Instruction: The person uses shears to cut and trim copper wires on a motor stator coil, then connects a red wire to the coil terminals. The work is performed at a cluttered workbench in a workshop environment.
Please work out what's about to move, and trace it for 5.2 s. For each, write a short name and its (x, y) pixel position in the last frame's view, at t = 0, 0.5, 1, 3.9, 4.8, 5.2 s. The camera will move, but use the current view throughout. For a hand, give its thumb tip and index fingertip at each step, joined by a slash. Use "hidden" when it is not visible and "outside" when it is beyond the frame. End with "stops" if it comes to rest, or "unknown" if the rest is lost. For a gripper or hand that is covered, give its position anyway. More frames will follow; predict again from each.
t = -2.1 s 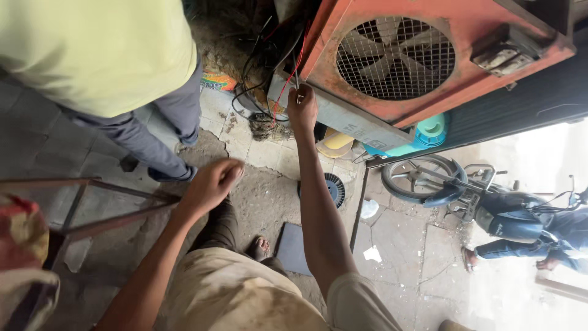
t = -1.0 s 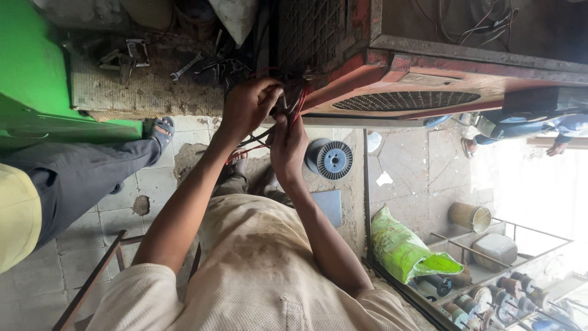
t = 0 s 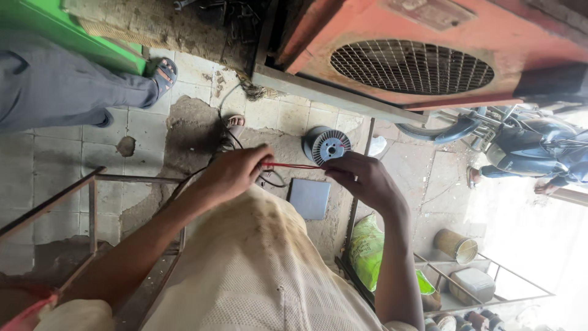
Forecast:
red two-ended test wire with black cable: (292, 166) (308, 178) (320, 194) (192, 153) outside outside
left hand: (267, 169)/(268, 163) (223, 179)/(224, 171) (348, 179)/(355, 188) (169, 139)/(206, 154) outside outside
right hand: (334, 178)/(330, 169) (398, 187)/(400, 182) (267, 235)/(277, 235) unknown

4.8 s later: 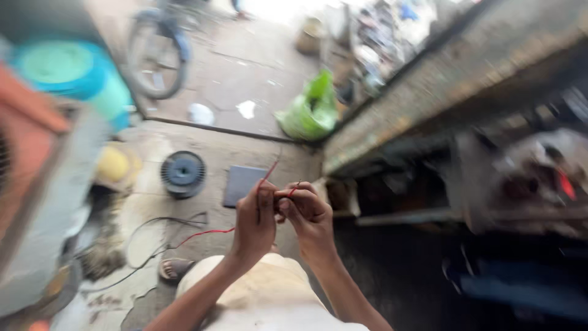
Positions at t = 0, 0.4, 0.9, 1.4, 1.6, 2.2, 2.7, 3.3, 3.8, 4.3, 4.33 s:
red two-ended test wire with black cable: (271, 193) (388, 301) outside outside outside outside outside (575, 203) (552, 189) stops
left hand: (267, 189)/(277, 201) (388, 310)/(398, 308) outside outside outside outside outside (564, 211)/(583, 215) (540, 199)/(561, 201) stops
right hand: (282, 205)/(279, 195) (414, 321)/(414, 310) outside outside outside outside outside (557, 182)/(558, 175) (528, 173)/(531, 170) stops

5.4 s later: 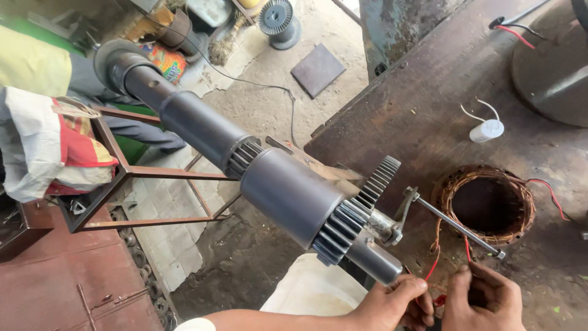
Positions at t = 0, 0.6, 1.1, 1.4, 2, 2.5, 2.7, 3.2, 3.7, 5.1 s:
red two-ended test wire with black cable: (439, 300) (440, 295) (423, 305) (420, 322) outside outside outside outside outside outside
copper-wound motor stator coil: (484, 207) (484, 207) (484, 207) (484, 207) (484, 207) (474, 231) (473, 237) (460, 240) (480, 252) hidden
left hand: (421, 281)/(425, 301) (423, 278)/(426, 300) (414, 302)/(409, 321) outside (514, 299)/(537, 253) (483, 264)/(486, 245) (473, 269)/(480, 252) (432, 259)/(456, 251) (455, 257)/(468, 252) outside
right hand: (464, 265)/(474, 273) (462, 263)/(473, 270) (456, 300)/(467, 299) outside/(421, 319) outside outside outside outside outside outside

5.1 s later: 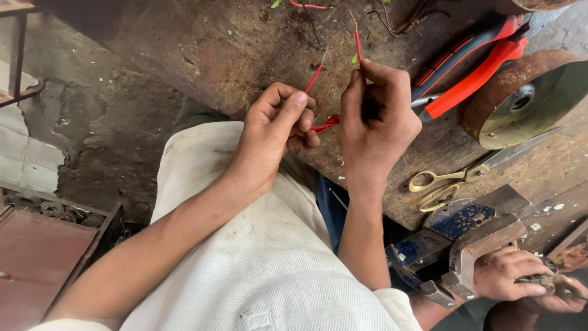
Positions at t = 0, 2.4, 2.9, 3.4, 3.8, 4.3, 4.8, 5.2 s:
red two-ended test wire with black cable: (329, 122) hidden hidden (365, 91) (316, 91) (294, 119) (296, 129) (315, 120)

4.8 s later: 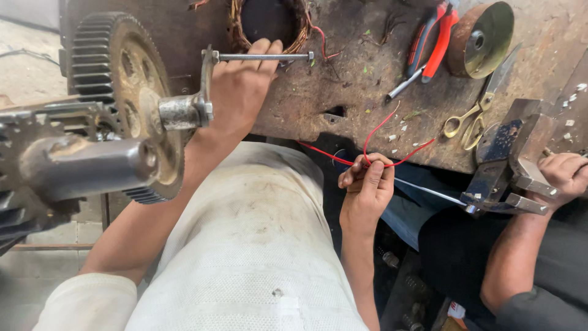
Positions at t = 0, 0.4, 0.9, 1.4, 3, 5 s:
red two-ended test wire with black cable: (366, 161) (375, 149) (375, 140) (354, 159) (218, 88) (106, 161)
copper-wound motor stator coil: (269, 20) (285, 25) (296, 32) (294, 45) hidden hidden
left hand: (270, 77)/(276, 41) (301, 77)/(296, 49) (316, 71)/(309, 44) (335, 166)/(334, 148) (204, 79)/(218, 81) (112, 158)/(119, 148)
right hand: (379, 164)/(369, 160) (390, 152)/(378, 149) (391, 139)/(378, 140) (374, 154)/(361, 159) (245, 121)/(244, 119) outside

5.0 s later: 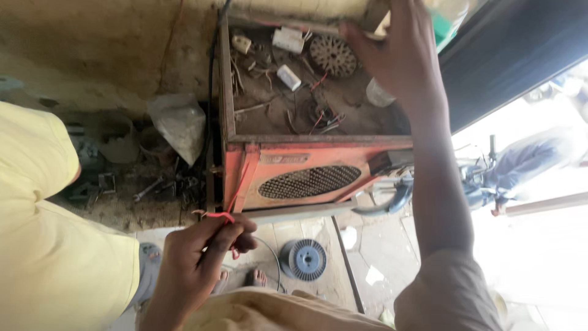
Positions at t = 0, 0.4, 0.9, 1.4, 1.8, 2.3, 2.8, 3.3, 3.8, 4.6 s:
red two-ended test wire with black cable: (228, 225) (286, 161) (273, 164) (299, 151) (299, 137) hidden hidden hidden hidden hidden
left hand: (233, 230)/(246, 231) (314, 124)/(331, 132) (250, 161)/(238, 160) (289, 136)/(293, 134) (314, 105)/(311, 104) (261, 57)/(255, 39) (382, 118)/(377, 121) (367, 213)/(365, 215) (387, 301)/(384, 302) outside
right hand: (348, 30)/(374, 5) (278, 244)/(281, 237) (343, 224)/(342, 222) (306, 169)/(313, 162) (311, 161)/(314, 163) (298, 134)/(305, 132) (328, 201)/(319, 201) (311, 250)/(306, 246) outside outside

